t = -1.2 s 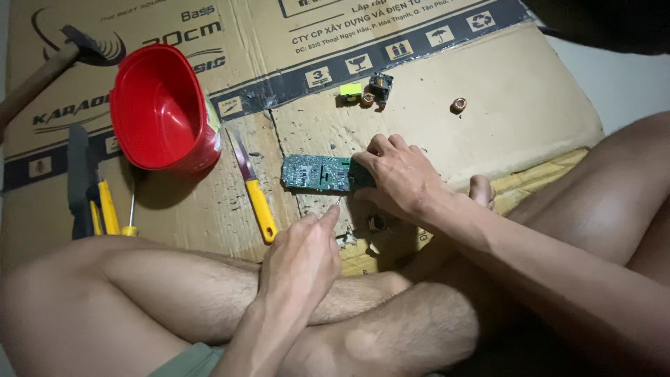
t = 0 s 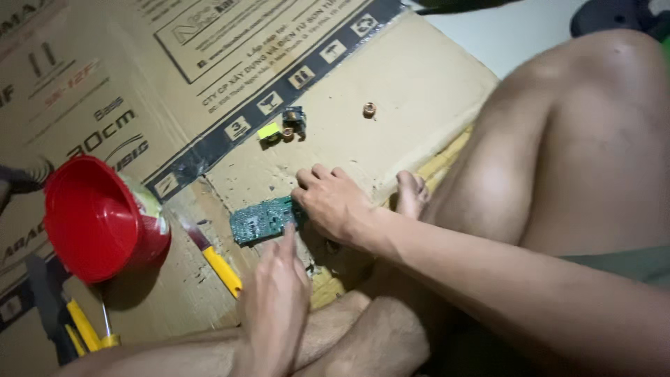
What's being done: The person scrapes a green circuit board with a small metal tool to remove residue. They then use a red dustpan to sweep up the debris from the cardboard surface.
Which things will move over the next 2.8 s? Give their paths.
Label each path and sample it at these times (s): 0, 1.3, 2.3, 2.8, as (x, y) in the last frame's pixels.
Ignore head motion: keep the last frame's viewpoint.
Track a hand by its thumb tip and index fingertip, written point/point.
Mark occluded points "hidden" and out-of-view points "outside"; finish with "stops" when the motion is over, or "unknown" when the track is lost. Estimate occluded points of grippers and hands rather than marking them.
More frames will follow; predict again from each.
small metal scraping tool: (290, 221) (285, 251) (281, 237) (288, 238)
left hand: (290, 256)/(286, 222) (284, 271)/(287, 246) (284, 269)/(280, 237) (288, 260)/(283, 235)
right hand: (309, 208)/(300, 198) (313, 227)/(309, 204) (307, 226)/(299, 200) (326, 225)/(314, 195)

